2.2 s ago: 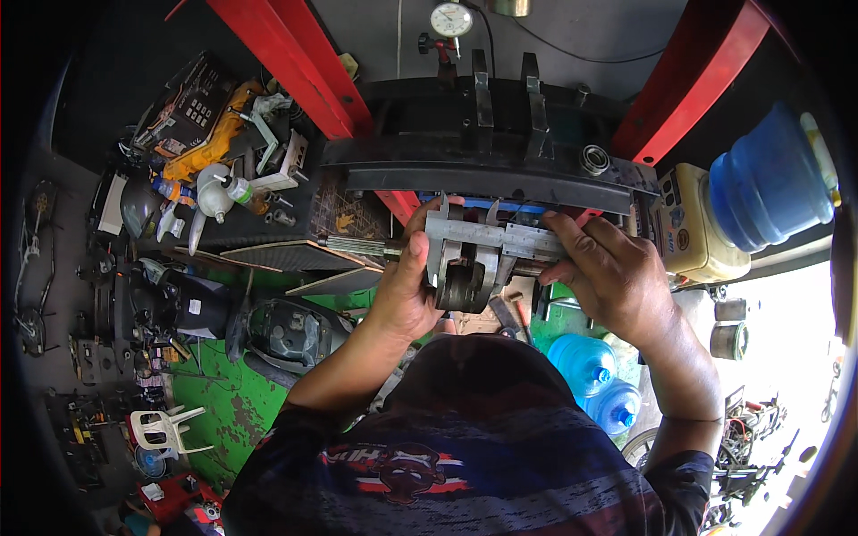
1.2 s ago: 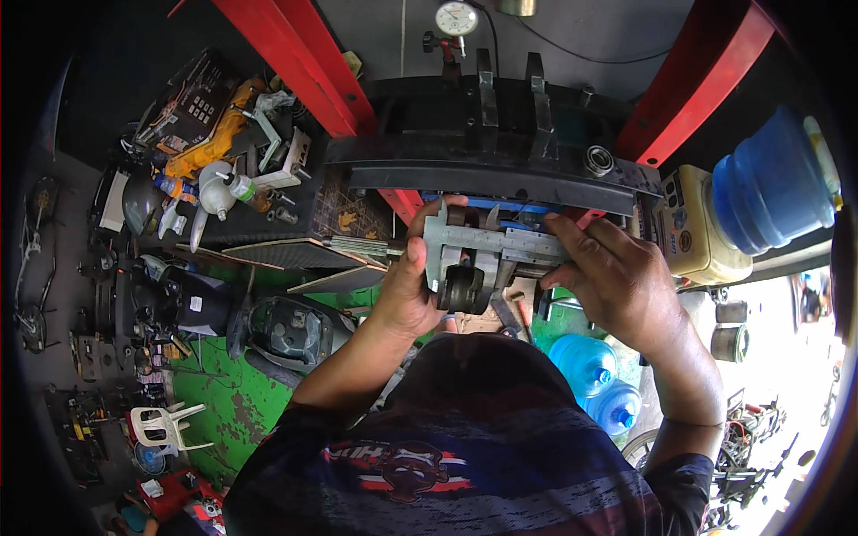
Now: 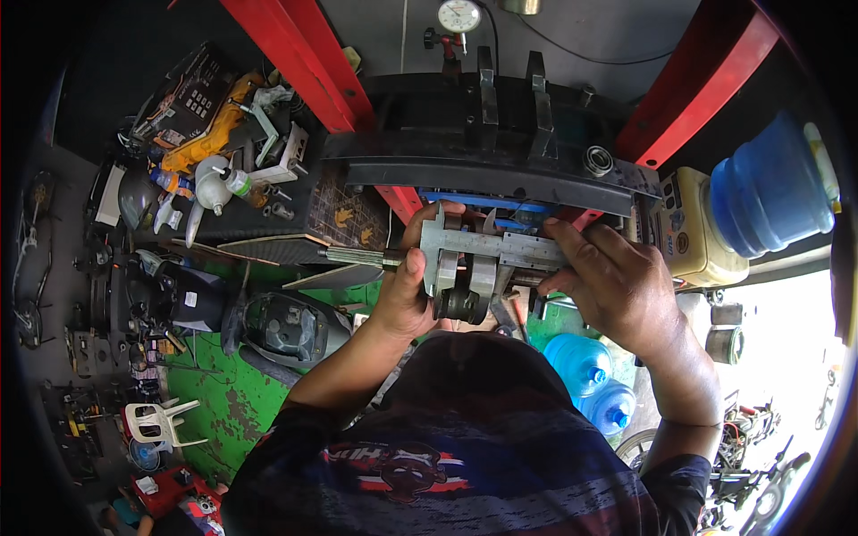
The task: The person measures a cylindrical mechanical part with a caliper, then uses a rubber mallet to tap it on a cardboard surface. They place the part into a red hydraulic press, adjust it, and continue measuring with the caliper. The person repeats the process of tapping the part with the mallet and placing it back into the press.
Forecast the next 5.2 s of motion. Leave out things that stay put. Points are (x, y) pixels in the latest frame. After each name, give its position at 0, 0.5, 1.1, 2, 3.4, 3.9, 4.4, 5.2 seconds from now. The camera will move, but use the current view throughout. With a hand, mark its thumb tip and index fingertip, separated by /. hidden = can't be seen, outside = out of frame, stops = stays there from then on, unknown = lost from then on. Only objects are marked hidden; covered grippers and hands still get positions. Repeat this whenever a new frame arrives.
steel crankshaft with connecting rod: (464, 272) (463, 272) (493, 241) (475, 255) (475, 247) (471, 260) (471, 264) (470, 288)
steel vernier caliper: (496, 245) (495, 245) (558, 168) (522, 219) (514, 214) (508, 228) (509, 233) (546, 187)
left hand: (406, 256)/(459, 206) (405, 253)/(457, 204) (442, 208)/(488, 221) (434, 189)/(485, 209) (425, 173)/(492, 201) (405, 201)/(477, 212) (400, 207)/(475, 216) (409, 292)/(440, 174)
right hand: (554, 295)/(557, 227) (548, 287)/(558, 226) (537, 215)/(534, 221) (559, 265)/(563, 216) (557, 255)/(558, 201) (567, 264)/(558, 211) (563, 269)/(559, 214) (518, 246)/(515, 234)

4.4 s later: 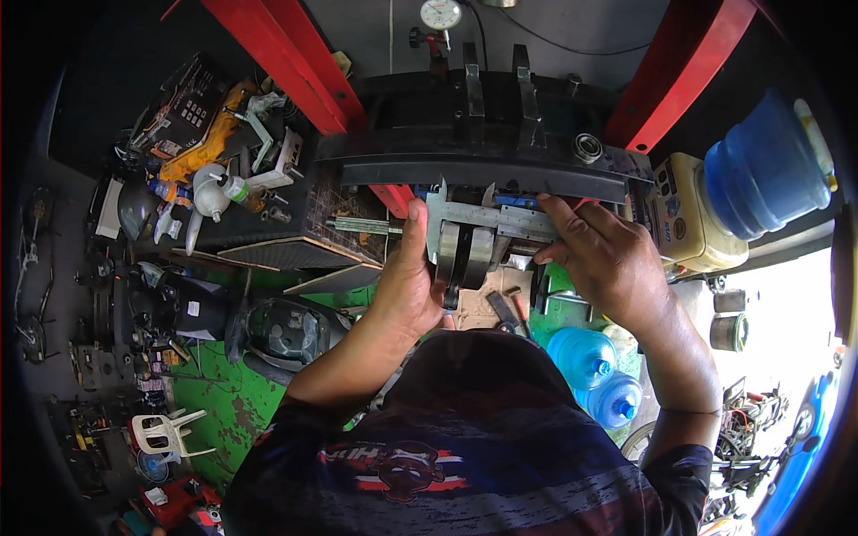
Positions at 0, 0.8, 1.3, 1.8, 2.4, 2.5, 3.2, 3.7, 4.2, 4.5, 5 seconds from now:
steel crankshaft with connecting rod: (464, 253) (460, 273) (468, 246) (466, 250) (464, 253) (465, 254) (461, 262) (450, 271) (442, 270) (415, 263) (338, 308)
steel vernier caliper: (499, 220) (532, 172) (511, 194) (501, 203) (499, 203) (498, 204) (494, 215) (483, 233) (473, 234) (446, 229) (301, 196)
left hand: (391, 200)/(467, 206) (397, 274)/(425, 163) (410, 189)/(460, 177) (396, 202)/(460, 186) (396, 205)/(463, 186) (395, 206)/(463, 187) (401, 229)/(452, 196) (389, 262)/(446, 196) (378, 264)/(436, 196) (352, 260)/(408, 196) (299, 296)/(325, 280)
right hand: (556, 254)/(547, 198) (507, 230)/(506, 221) (529, 237)/(564, 200) (554, 245)/(555, 192) (556, 248)/(551, 193) (556, 249)/(552, 193) (559, 255)/(546, 196) (550, 272)/(541, 206) (537, 275)/(528, 206) (507, 266)/(491, 202) (325, 220)/(326, 183)

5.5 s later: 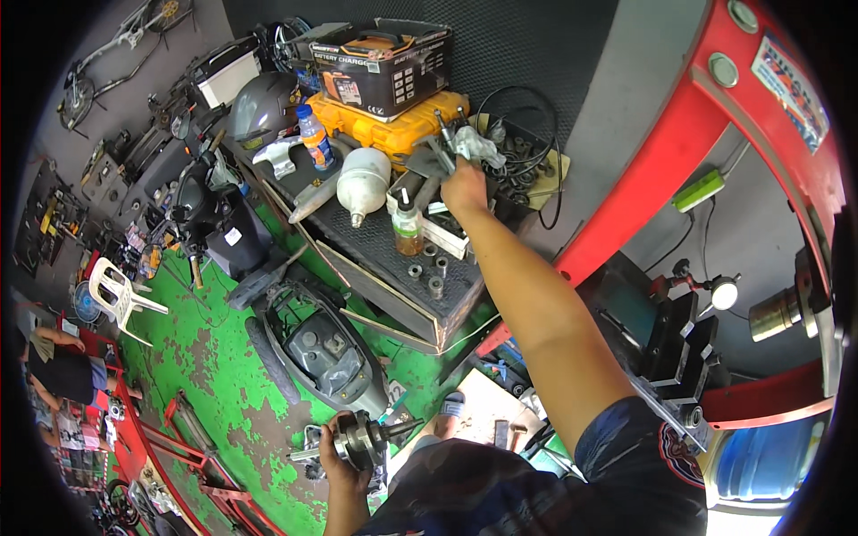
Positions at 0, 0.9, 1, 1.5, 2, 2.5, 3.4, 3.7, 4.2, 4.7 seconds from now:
steel crankshaft with connecting rod: (359, 440) (643, 370) (655, 408) (725, 404) (712, 343) (709, 337) (711, 343) (704, 334) (714, 340) (709, 340)
steel vernier caliper: (446, 145) (460, 175) stops
left hand: (319, 426)/(347, 414) (601, 317)/(636, 317) (628, 355)/(649, 352) (671, 384)/(670, 334) (648, 383)/(649, 334) (648, 368)/(650, 325) (649, 358)/(649, 321) (650, 361)/(651, 323) (627, 295)/(622, 268) (638, 287)/(617, 273)
right hand: (452, 175)/(455, 161) (608, 438)/(647, 432) (667, 457)/(684, 433) (776, 426)/(742, 437) (746, 357)/(719, 361) (736, 339)/(724, 341) (727, 337)/(739, 317) (716, 333)/(726, 314) (718, 347)/(735, 333) (721, 342)/(735, 332)

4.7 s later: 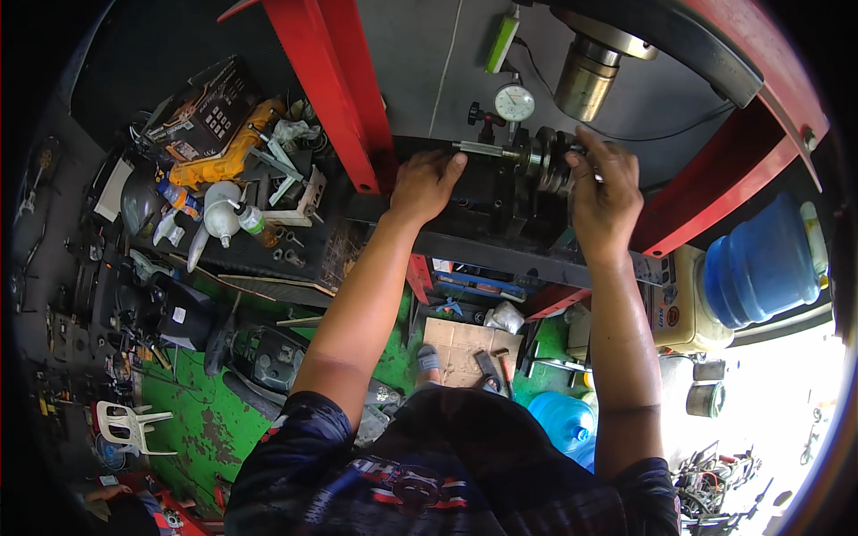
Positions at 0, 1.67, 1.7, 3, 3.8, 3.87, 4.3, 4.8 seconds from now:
right hand: (572, 156)/(581, 136) (576, 147)/(585, 133) (578, 145)/(587, 131) (581, 145)/(589, 134) (584, 143)/(592, 131) (582, 144)/(589, 131) (573, 154)/(579, 141) (571, 153)/(577, 140)

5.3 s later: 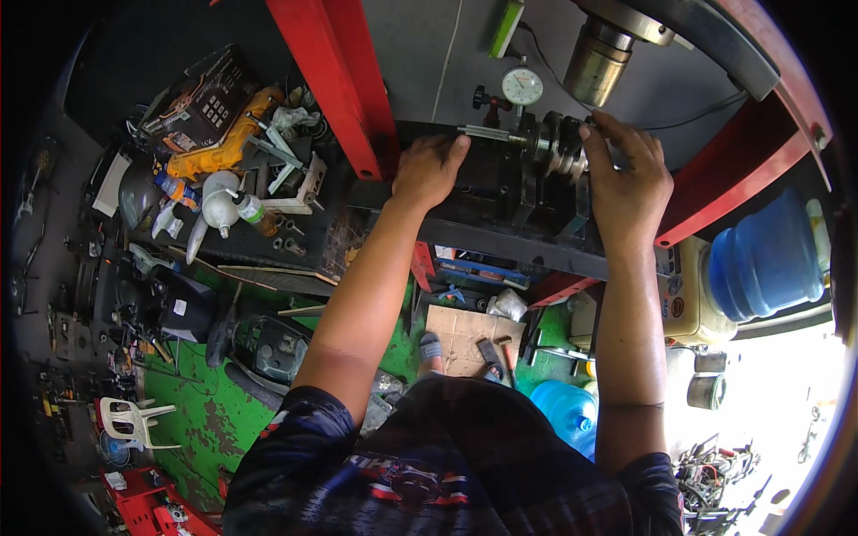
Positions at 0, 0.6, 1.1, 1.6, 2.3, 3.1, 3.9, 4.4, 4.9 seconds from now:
right hand: (590, 132)/(599, 117) (575, 140)/(582, 130) (584, 133)/(597, 116) (588, 132)/(599, 114) (586, 134)/(595, 119) (589, 136)/(597, 114) (584, 136)/(588, 119) (580, 140)/(587, 115) (588, 133)/(595, 109)

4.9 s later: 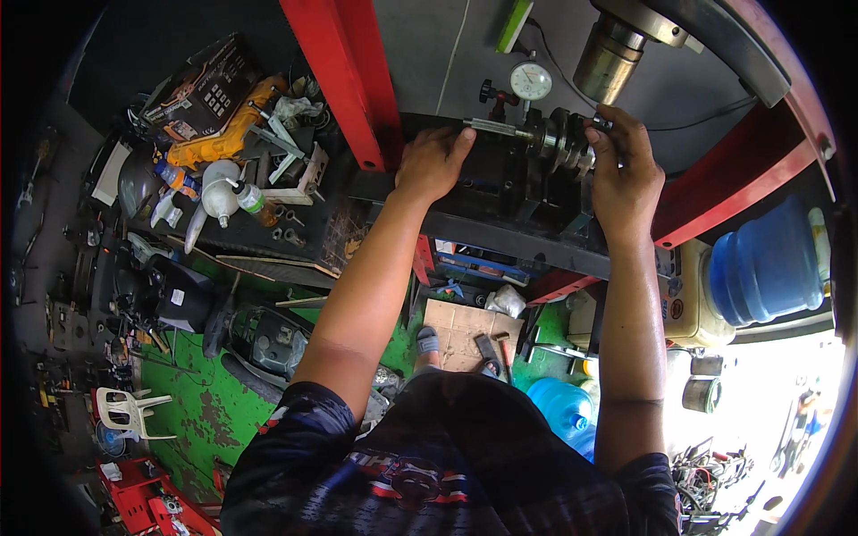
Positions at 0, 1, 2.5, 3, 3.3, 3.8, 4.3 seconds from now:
steel crankshaft with connecting rod: (566, 145) (565, 148) (474, 400) (465, 348) (463, 336) stops
mallet with red and black handle: (507, 352) (507, 352) (507, 352) (507, 352) (503, 349) (484, 348) (498, 353)
left hand: (471, 132)/(463, 139) (476, 112)/(495, 141) (472, 390)/(456, 398) (466, 343)/(457, 345) (464, 332)/(456, 333) stops
right hand: (595, 133)/(604, 109) (548, 144)/(579, 120) (501, 435)/(494, 432) (506, 367)/(517, 366) (506, 357)/(514, 356) (486, 348)/(485, 356) (494, 350)/(489, 356)

